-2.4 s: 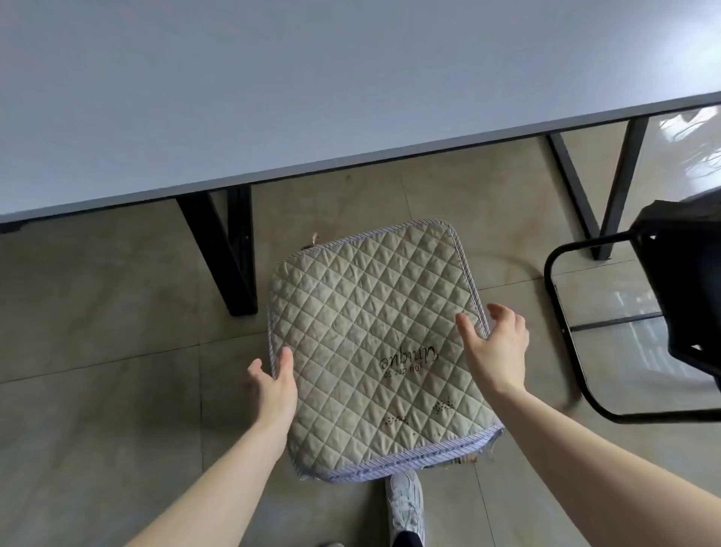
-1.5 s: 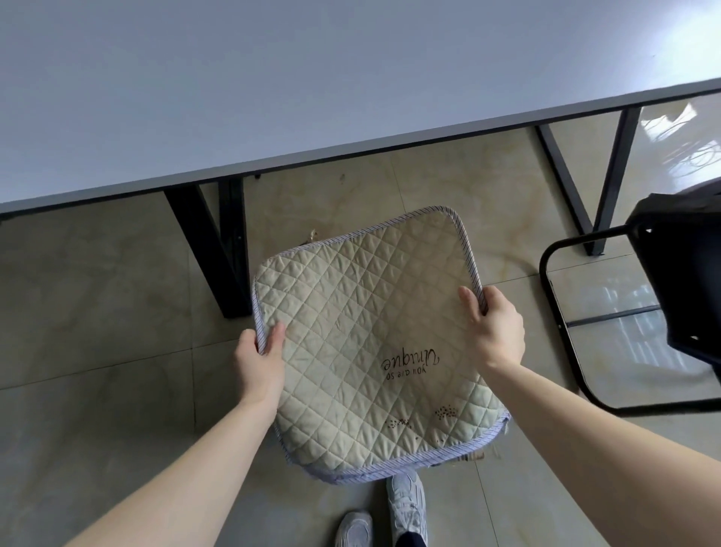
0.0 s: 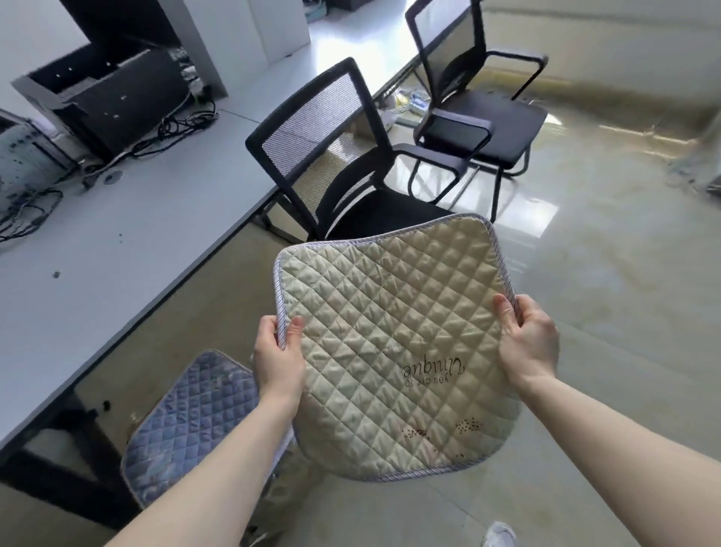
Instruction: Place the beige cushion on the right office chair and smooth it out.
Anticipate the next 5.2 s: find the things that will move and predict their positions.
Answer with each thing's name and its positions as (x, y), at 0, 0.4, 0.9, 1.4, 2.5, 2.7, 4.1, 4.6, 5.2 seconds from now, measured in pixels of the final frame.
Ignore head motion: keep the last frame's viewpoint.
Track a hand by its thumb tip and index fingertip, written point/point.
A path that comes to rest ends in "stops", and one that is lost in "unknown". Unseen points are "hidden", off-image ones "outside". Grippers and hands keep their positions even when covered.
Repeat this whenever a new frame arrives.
beige quilted cushion: (397, 352) (569, 302) (679, 230) (687, 135) outside outside outside outside (546, 38)
left hand: (297, 314)/(290, 336) (460, 246)/(446, 266) (576, 158)/(553, 177) (600, 71)/(582, 86) outside/(686, 5) outside outside outside/(571, 1) (500, 59)/(503, 67)
right hand: (501, 294)/(504, 321) (706, 261)/(704, 295) outside outside outside outside outside outside (566, 13)/(570, 23)

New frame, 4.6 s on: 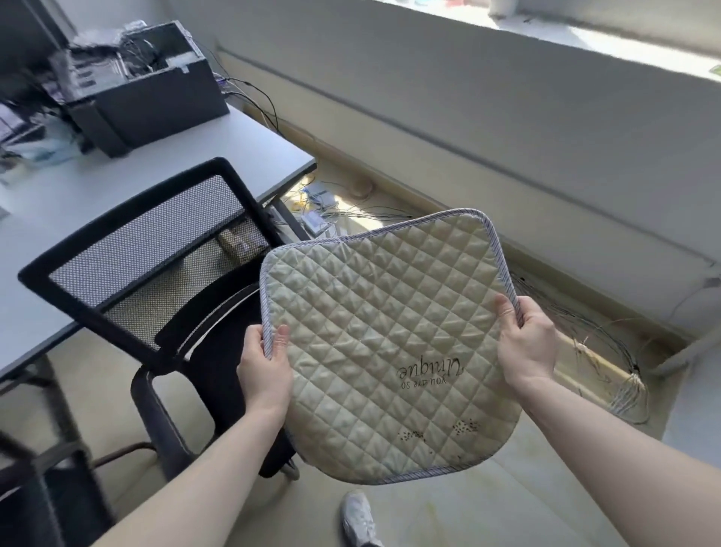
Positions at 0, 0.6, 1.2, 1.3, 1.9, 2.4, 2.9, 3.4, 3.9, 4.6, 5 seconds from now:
beige quilted cushion: (392, 350) (309, 354) (291, 374) (292, 375) (304, 382) stops
left hand: (282, 324)/(276, 342) (210, 358)/(212, 373) (211, 386)/(213, 395) (214, 388)/(216, 398) (225, 396)/(220, 407) (257, 348)/(241, 341) (241, 375)/(220, 367) (280, 371)/(263, 360) (250, 402)/(232, 394) (291, 409)/(272, 399) (277, 419)/(255, 409)
right hand: (503, 293)/(506, 321) (360, 278)/(366, 295) (325, 305)/(335, 319) (324, 307)/(334, 319) (329, 317)/(339, 327) (272, 330)/(279, 312) (304, 319)/(308, 303) (287, 365)/(285, 347) (326, 342)/(330, 325) (324, 386)/(326, 362) (338, 369)/(342, 348)

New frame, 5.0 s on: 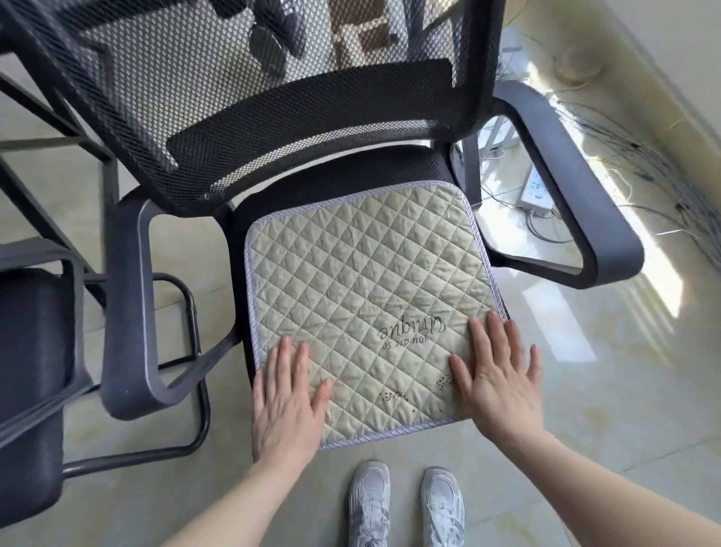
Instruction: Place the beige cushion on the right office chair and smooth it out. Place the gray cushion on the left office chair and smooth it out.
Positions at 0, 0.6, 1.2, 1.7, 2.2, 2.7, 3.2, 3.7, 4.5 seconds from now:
left hand: (324, 380)/(298, 341) (278, 368)/(234, 330) outside unknown
right hand: (456, 355)/(476, 319) (477, 318)/(498, 273) (187, 60)/outside unknown

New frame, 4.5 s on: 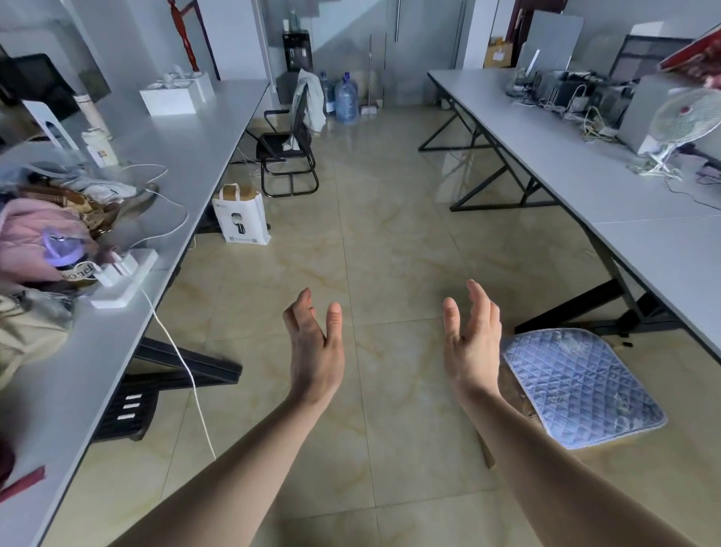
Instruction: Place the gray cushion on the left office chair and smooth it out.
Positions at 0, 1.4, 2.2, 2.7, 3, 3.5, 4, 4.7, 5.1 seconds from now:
gray-blue quilted cushion: (582, 386) (582, 386) (582, 386) (582, 386) (582, 386) (582, 386) (582, 386) (573, 373) (589, 366)
left hand: (331, 303)/(303, 287) (406, 172)/(389, 168) (515, 179)/(510, 170) (589, 240)/(590, 230) (628, 271)/(625, 264) (625, 319)/(619, 308) (575, 333)/(563, 323) (569, 329)/(554, 330) (598, 322)/(581, 322)
right hand: (450, 301)/(470, 281) (472, 187)/(485, 183) (550, 205)/(573, 209) (621, 275)/(647, 288) (659, 319)/(686, 337) (674, 383)/(695, 405) (635, 413)/(646, 439) (627, 419)/(618, 429) (655, 421)/(640, 432)

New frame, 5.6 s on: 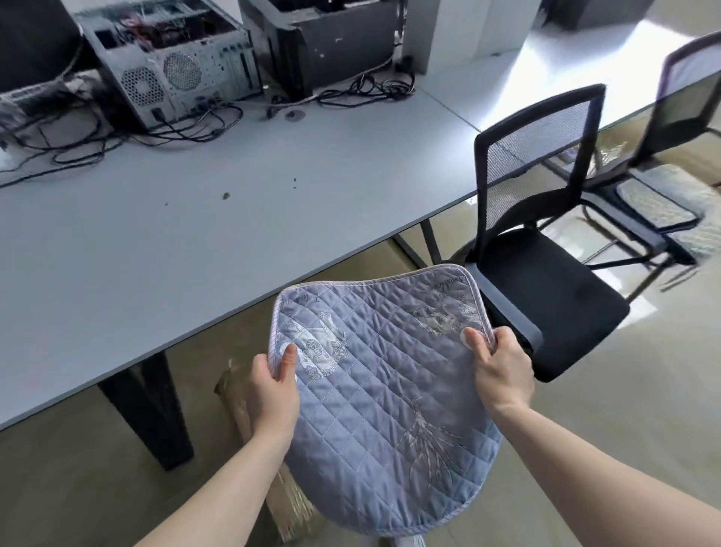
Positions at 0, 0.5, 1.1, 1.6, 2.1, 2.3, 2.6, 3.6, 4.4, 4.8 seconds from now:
gray-blue quilted cushion: (385, 395) (547, 371) outside outside outside outside outside outside outside (705, 235)
left hand: (289, 343)/(284, 371) (443, 265)/(419, 292) outside outside outside outside outside outside outside (637, 229)/(634, 256)
right hand: (474, 323)/(487, 350) (712, 326)/(710, 360) outside outside outside outside outside outside outside outside

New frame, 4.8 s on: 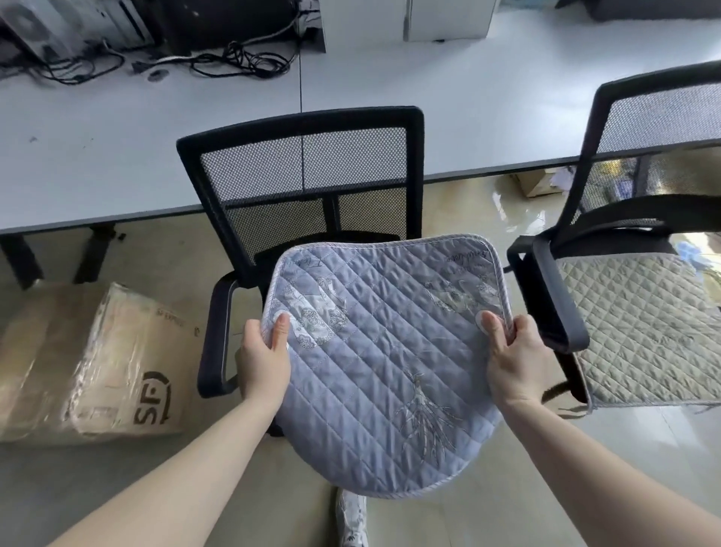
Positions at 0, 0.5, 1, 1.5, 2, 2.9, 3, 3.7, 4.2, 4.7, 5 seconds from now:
gray-blue quilted cushion: (388, 361) (334, 362) (340, 362) (344, 360) stops
left hand: (281, 313)/(269, 344) (250, 334)/(242, 358) (271, 335)/(264, 352) (279, 340)/(265, 348) (330, 311)/(320, 295) (331, 367)/(319, 346) (320, 370)/(307, 348) (333, 407)/(322, 383) (313, 394)/(294, 379) (282, 350)/(268, 353) (276, 345)/(274, 355)
right hand: (493, 309)/(506, 341) (403, 314)/(417, 337) (395, 323)/(407, 340) (400, 329)/(412, 341) (337, 315)/(352, 296) (347, 363)/(362, 341) (363, 364)/(378, 341) (352, 403)/(367, 378) (391, 386)/(411, 367) (404, 341)/(418, 347) (407, 336)/(418, 350)

